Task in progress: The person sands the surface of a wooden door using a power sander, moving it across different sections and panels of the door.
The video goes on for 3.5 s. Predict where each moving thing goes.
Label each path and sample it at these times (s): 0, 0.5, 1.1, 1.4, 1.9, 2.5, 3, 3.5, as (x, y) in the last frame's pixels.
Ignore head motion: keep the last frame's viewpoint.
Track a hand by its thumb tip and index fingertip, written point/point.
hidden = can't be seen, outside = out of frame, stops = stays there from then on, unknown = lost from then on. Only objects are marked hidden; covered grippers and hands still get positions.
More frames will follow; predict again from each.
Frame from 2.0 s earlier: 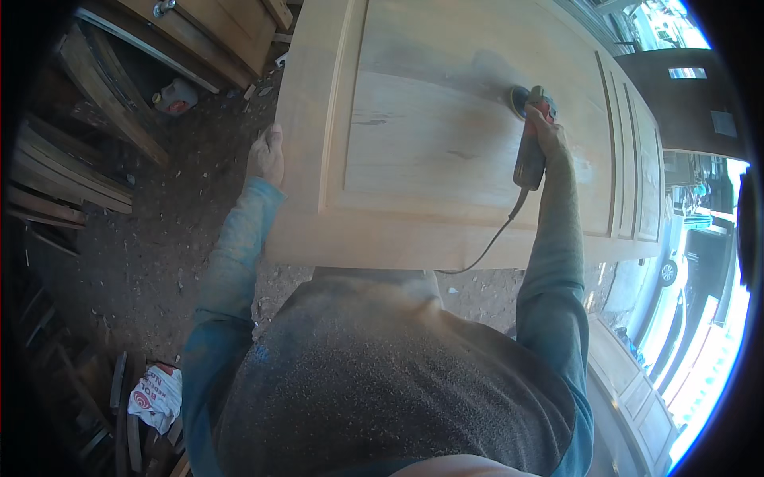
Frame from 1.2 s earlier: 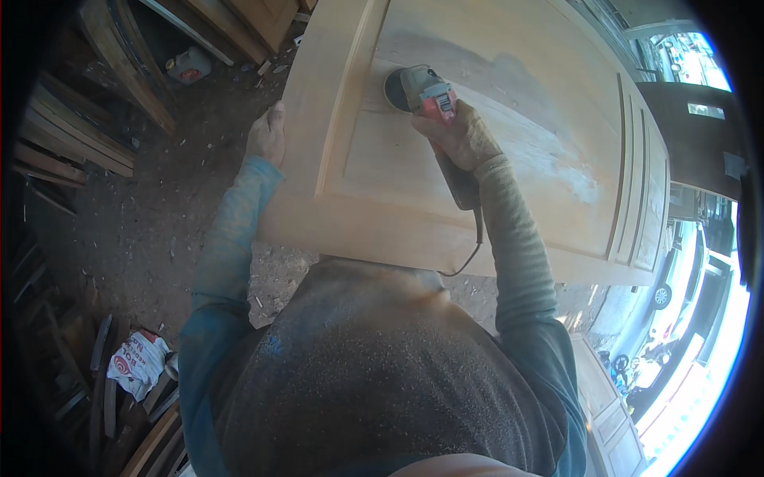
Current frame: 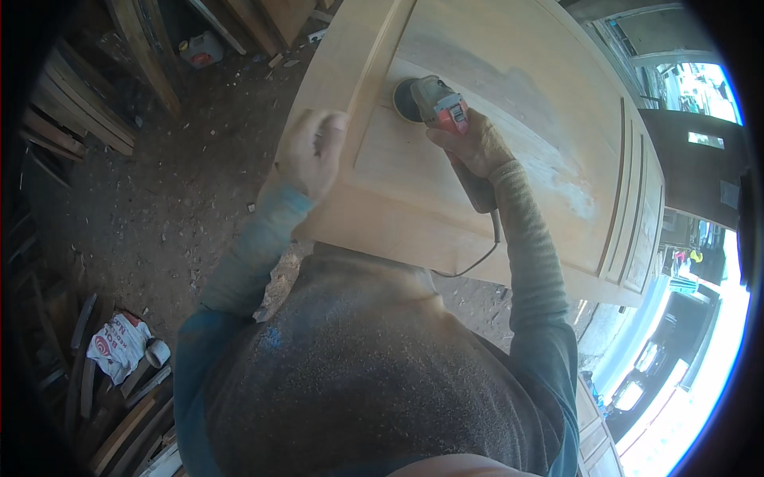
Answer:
red and gray corded power sander: (457, 132) (451, 117) (451, 131) (476, 133) (531, 166) (522, 155) (521, 135) (533, 165)
left hand: (345, 125)/(343, 121) (470, 120)/(473, 119) (468, 127)/(473, 122) (491, 130)/(497, 133) (548, 162)/(544, 157) (541, 148)/(537, 146) (531, 134)/(527, 136) (539, 167)/(541, 180)
right hand: (433, 136)/(449, 135) (435, 124)/(442, 108) (443, 139)/(447, 117) (465, 141)/(462, 121) (521, 162)/(522, 143) (518, 151)/(518, 134) (511, 140)/(507, 125) (519, 169)/(521, 150)

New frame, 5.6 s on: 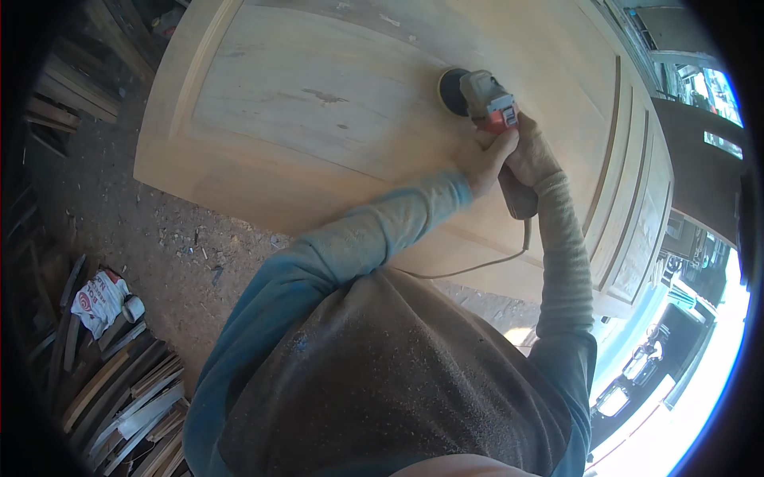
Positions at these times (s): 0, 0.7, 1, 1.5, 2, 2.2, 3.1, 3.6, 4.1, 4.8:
red and gray corded power sander: (504, 134) (525, 164) (514, 178) (521, 189) (501, 231) (506, 223) (519, 229) (468, 181) (480, 159) (504, 226)
left hand: (510, 129)/(515, 146) (535, 162)/(537, 173) (529, 176)/(531, 184) (528, 193)/(532, 206) (510, 232)/(515, 237) (518, 223)/(522, 225) (529, 231)/(531, 218) (472, 183)/(479, 171) (483, 159)/(487, 148) (513, 224)/(518, 216)
right hand: (483, 137)/(489, 116) (509, 163)/(515, 142) (500, 182)/(507, 156) (503, 197)/(511, 173) (481, 239)/(490, 211) (489, 225)/(494, 203) (505, 230)/(507, 212) (449, 192)/(456, 169) (460, 170)/(465, 148) (491, 219)/(496, 208)

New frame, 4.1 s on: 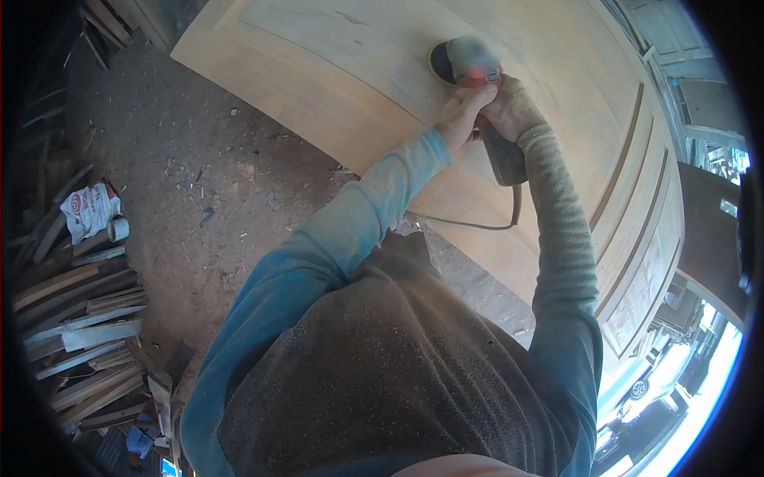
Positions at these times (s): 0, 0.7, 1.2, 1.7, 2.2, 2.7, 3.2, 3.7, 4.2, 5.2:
red and gray corded power sander: (487, 99) (505, 178) (560, 203) (533, 210) (540, 183) (569, 123) (568, 99) (549, 85) (529, 64) (531, 101)
left hand: (489, 92)/(495, 93) (514, 169)/(522, 172) (573, 201)/(570, 201) (545, 211)/(545, 211) (549, 176)/(550, 182) (354, 86)/(327, 61) (301, 73)/(274, 60) (301, 74)/(282, 63) (288, 76)/(284, 68) (292, 73)/(289, 67)
right hand: (465, 100)/(475, 93) (491, 164)/(499, 165) (550, 193)/(554, 189) (521, 202)/(526, 197) (525, 172)/(531, 168) (558, 109)/(563, 117) (552, 80)/(556, 91) (534, 68)/(539, 68) (511, 49)/(519, 51) (518, 91)/(526, 95)

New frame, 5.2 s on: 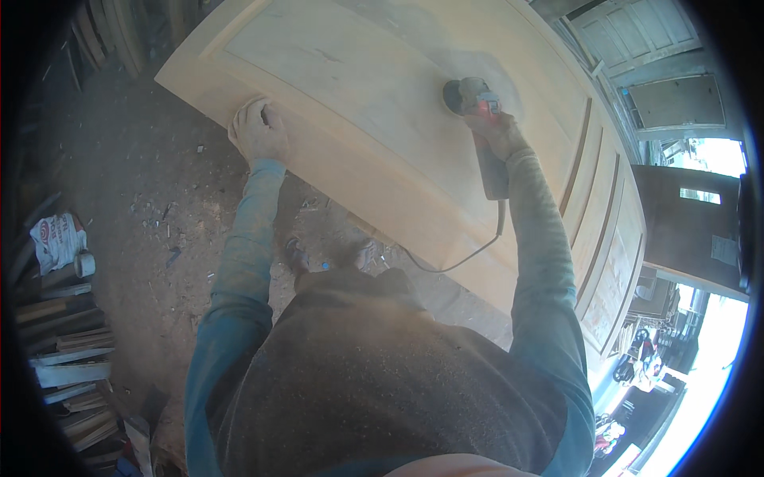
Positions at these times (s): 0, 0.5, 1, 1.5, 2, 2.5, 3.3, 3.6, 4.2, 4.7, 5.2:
red and gray corded power sander: (486, 128) (491, 144) (517, 174) (529, 162) (504, 137) (479, 128) (496, 166) (488, 188) (517, 245) (512, 240) (521, 238)
left hand: (270, 107)/(268, 101) (270, 107)/(269, 102) (274, 108)/(272, 101) (283, 107)/(280, 102) (281, 108)/(279, 101) (287, 112)/(281, 106) (273, 101)/(269, 94) (275, 103)/(269, 95) (287, 106)/(277, 92) stops
right hand: (474, 119)/(481, 123) (479, 136)/(485, 135) (511, 162)/(516, 166) (519, 144)/(524, 153) (487, 121)/(495, 126) (465, 119)/(475, 120) (476, 156)/(485, 160) (473, 180)/(480, 179) (509, 224)/(513, 231) (501, 217)/(505, 227) (512, 212)/(516, 222)

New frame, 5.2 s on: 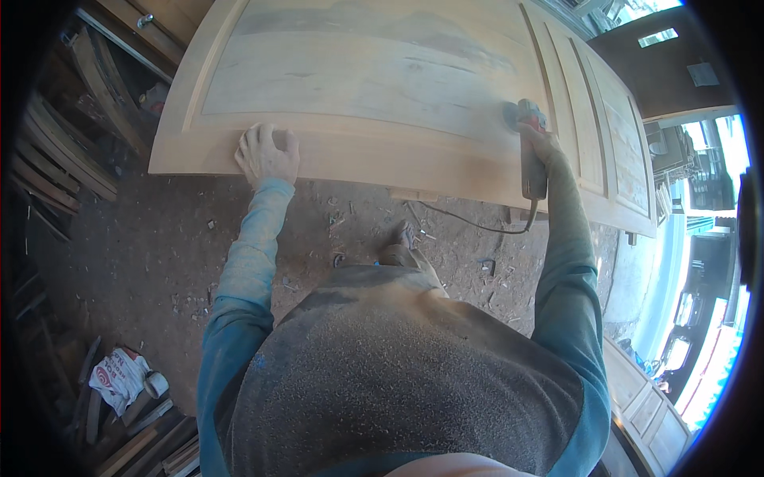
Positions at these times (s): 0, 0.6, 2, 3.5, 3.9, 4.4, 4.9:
red and gray corded power sander: (531, 142) (537, 132) (497, 100) (551, 116) (541, 128) (495, 125) (542, 150)
right hand: (513, 124)/(519, 133) (521, 114)/(527, 125) (491, 90)/(498, 97) (540, 100)/(545, 110) (532, 114)/(537, 122) (483, 114)/(488, 119) (533, 138)/(536, 146)

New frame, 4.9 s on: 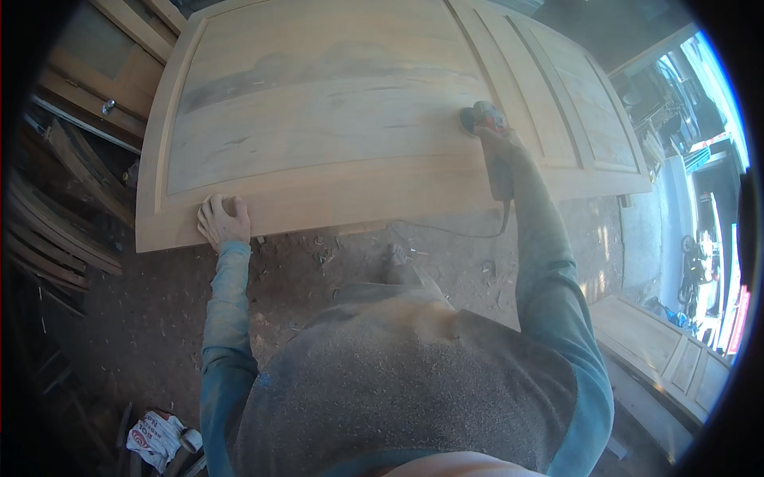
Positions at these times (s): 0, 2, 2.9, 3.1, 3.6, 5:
red and gray corded power sander: (493, 143) (461, 164) (380, 161) (424, 142) (460, 113) (518, 136)
left hand: (237, 201)/(223, 197) (237, 200)/(223, 196) (224, 203)/(213, 200) (227, 201)/(215, 199) (225, 203)/(212, 202) (544, 193)/(526, 182)
right hand: (478, 134)/(489, 140) (442, 155)/(452, 159) (371, 148)/(382, 139) (408, 133)/(418, 129) (443, 115)/(452, 114) (514, 139)/(504, 133)

